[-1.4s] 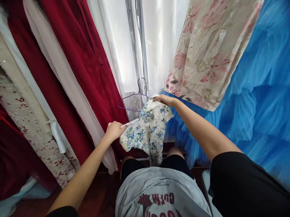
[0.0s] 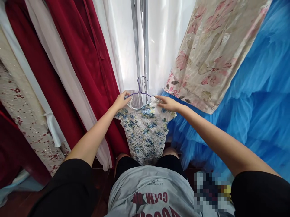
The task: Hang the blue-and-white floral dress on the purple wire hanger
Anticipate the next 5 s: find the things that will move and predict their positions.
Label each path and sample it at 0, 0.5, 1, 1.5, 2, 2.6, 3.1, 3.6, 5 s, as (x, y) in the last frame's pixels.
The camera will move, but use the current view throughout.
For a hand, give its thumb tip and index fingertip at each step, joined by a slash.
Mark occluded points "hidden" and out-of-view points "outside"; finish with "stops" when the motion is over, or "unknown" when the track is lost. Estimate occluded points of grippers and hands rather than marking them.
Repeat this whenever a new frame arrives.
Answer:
blue-and-white floral dress: (146, 128) (145, 127) (148, 126) (150, 122) (147, 125) (145, 129) (123, 134) (147, 122) (152, 125)
purple wire hanger: (140, 98) (142, 97) (144, 96) (142, 92) (138, 92) (128, 97) (131, 101) (151, 88) (149, 98)
left hand: (132, 97)/(132, 95) (137, 94)/(137, 95) (137, 96)/(133, 102) (135, 93)/(132, 100) (132, 93)/(130, 95) (125, 96)/(125, 99) (150, 86)/(154, 94) (121, 108)/(132, 109) (152, 137)/(152, 138)
right hand: (157, 104)/(154, 98) (151, 98)/(159, 102) (158, 94)/(166, 97) (157, 88)/(163, 89) (155, 91)/(155, 91) (145, 99)/(144, 102) (159, 101)/(161, 109) (175, 92)/(177, 97) (154, 132)/(156, 134)

